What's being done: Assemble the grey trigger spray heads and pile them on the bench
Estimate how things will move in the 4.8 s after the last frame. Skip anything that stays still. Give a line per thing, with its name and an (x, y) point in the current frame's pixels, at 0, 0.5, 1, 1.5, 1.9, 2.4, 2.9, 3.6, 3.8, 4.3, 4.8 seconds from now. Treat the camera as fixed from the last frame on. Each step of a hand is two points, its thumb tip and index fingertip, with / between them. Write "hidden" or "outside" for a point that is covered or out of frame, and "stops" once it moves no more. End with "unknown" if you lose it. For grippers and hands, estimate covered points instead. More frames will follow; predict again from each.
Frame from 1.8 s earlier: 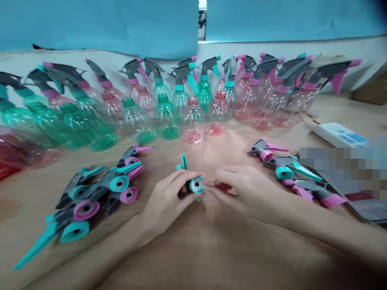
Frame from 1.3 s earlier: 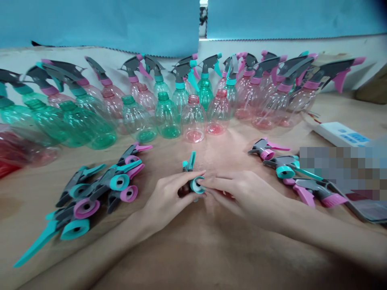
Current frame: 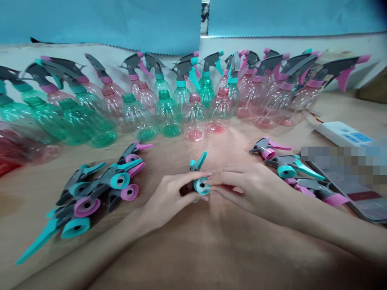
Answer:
left hand: (203, 194)/(211, 177) (206, 198)/(215, 176) (205, 195)/(215, 176) (206, 196)/(216, 178) (205, 195)/(214, 177) (207, 197)/(212, 178) (209, 203)/(215, 197) (206, 199)/(213, 182) (207, 199)/(212, 181) (208, 203)/(212, 185) (206, 202)/(211, 186)
right hand: (218, 187)/(209, 190) (216, 193)/(207, 193) (217, 187)/(208, 196) (213, 193)/(207, 189) (214, 196)/(208, 191) (214, 192)/(212, 193) (218, 192)/(213, 196) (212, 193)/(221, 194) (209, 193)/(222, 193) (211, 201)/(224, 198) (214, 202)/(222, 201)

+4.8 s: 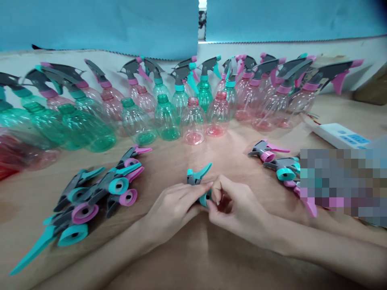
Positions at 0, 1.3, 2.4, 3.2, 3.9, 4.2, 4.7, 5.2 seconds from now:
grey spray head with teal trigger and collar: (200, 187) (199, 187) (197, 189) (199, 188) (188, 203) (108, 194) (125, 182) (153, 188)
left hand: (205, 206)/(211, 190) (206, 203)/(208, 184) (208, 205)/(207, 196) (205, 203)/(207, 186) (198, 221)/(201, 200) (107, 224)/(110, 192) (114, 200)/(118, 173) (140, 204)/(153, 190)
right hand: (213, 206)/(221, 205) (213, 188)/(215, 188) (215, 197)/(206, 198) (218, 198)/(214, 199) (211, 223)/(204, 219) (214, 241)/(205, 236) (205, 251)/(202, 244) (214, 246)/(207, 237)

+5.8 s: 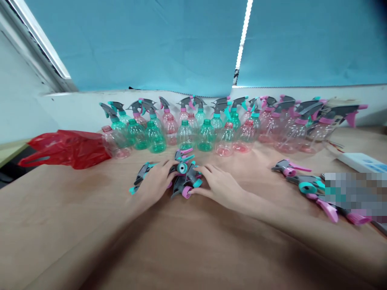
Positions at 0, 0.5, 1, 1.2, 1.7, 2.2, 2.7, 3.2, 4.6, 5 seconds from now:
grey spray head with teal trigger and collar: (193, 176) (201, 169) (192, 162) (195, 158) stops
grey spray head with pink trigger and collar: (286, 168) (286, 168) (286, 168) (286, 168) (286, 168) (280, 162) (263, 177) (234, 196) (226, 188) (228, 185)
grey spray head with teal trigger and collar: (137, 188) (129, 195) (127, 194) (132, 198) (139, 195) stops
grey spray head with teal trigger and collar: (180, 168) (171, 176) (173, 173) (174, 171) (178, 166) stops
grey spray head with pink trigger and collar: (182, 188) (182, 188) (185, 184) (188, 181) (191, 177) stops
left hand: (176, 170)/(180, 166) (167, 178)/(174, 174) (177, 180)/(177, 170) (195, 181)/(195, 172) (266, 176)/(275, 176) (282, 165)/(288, 164) (272, 186)/(272, 177) (236, 201)/(240, 197) (226, 193)/(231, 198) (225, 192)/(237, 176)
right hand: (192, 193)/(196, 173) (208, 175)/(203, 169) (196, 168)/(195, 163) (222, 173)/(219, 171) (325, 178)/(314, 175) (312, 181)/(304, 177) (288, 184)/(283, 185) (250, 193)/(249, 201) (236, 189)/(234, 192) (240, 189)/(235, 199)

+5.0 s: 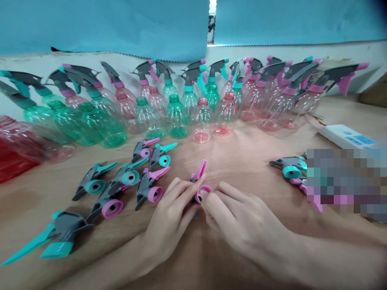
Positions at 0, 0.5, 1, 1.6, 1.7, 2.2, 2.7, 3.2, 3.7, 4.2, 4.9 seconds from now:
grey spray head with pink trigger and collar: (201, 190) (200, 189) (201, 190) (201, 191) (200, 191) (200, 191) (199, 192) (199, 193) (200, 193) (201, 195) (131, 158)
left hand: (196, 201)/(210, 179) (199, 200)/(206, 180) (198, 201)/(206, 186) (199, 201)/(207, 185) (198, 201)/(206, 185) (198, 202)/(207, 184) (200, 203)/(207, 200) (200, 203)/(204, 207) (201, 203)/(206, 209) (201, 203)/(208, 195) (134, 168)/(135, 154)
right hand: (212, 205)/(207, 217) (228, 194)/(231, 196) (219, 190)/(220, 196) (223, 193)/(222, 201) (221, 196)/(218, 206) (215, 197)/(213, 204) (214, 199)/(217, 206) (207, 202)/(210, 202) (210, 200)/(211, 201) (212, 199)/(215, 198) (220, 223)/(213, 203)

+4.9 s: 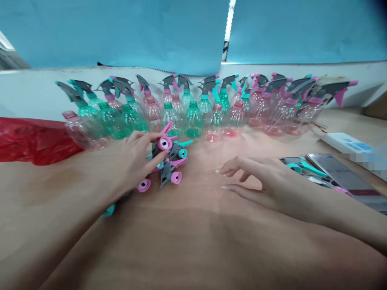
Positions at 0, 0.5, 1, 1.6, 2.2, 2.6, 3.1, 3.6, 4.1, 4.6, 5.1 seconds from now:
grey spray head with pink trigger and collar: (163, 143) (178, 153) (176, 150) stops
grey spray head with teal trigger and collar: (296, 165) (296, 165) (296, 165) (264, 161) (227, 177) (222, 169) (218, 168) (218, 169) (219, 169) (222, 171) (222, 171)
grey spray head with pink trigger and collar: (330, 185) (330, 185) (316, 179) (273, 178) (238, 161) stops
left hand: (166, 150)/(166, 140) (185, 155)/(185, 146) (276, 168)/(288, 165) (262, 167)/(271, 165) (223, 183)/(231, 173) (223, 178)/(225, 166) (222, 175)/(222, 166) (222, 176)/(221, 166) (221, 177)/(222, 169) (222, 180)/(227, 172) (223, 180)/(227, 169)
right hand: (231, 189)/(226, 176) (258, 193)/(249, 182) (325, 183)/(316, 171) (281, 196)/(271, 164) (239, 168)/(234, 155) (237, 163)/(233, 164) (230, 169)/(231, 181) (226, 167)/(223, 171) (226, 172)/(226, 170) (233, 179)/(236, 182) (233, 175)/(232, 180)

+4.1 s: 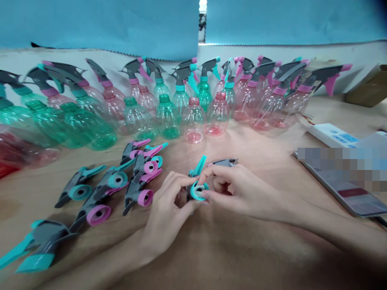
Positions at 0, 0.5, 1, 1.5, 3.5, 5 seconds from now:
grey spray head with teal trigger and collar: (197, 188) (201, 190) (201, 189) (202, 190) (188, 243) (187, 245)
grey spray head with pink trigger and collar: (97, 206) (97, 206) (97, 206) (97, 206) (80, 209) (100, 213)
left hand: (200, 197)/(201, 187) (202, 200)/(208, 191) (203, 200)/(207, 187) (203, 202)/(205, 187) (106, 235)/(118, 217) (185, 248)/(191, 220)
right hand: (204, 195)/(205, 192) (212, 207)/(217, 209) (212, 202)/(212, 206) (213, 190)/(206, 192) (198, 244)/(185, 245) (193, 268)/(180, 246)

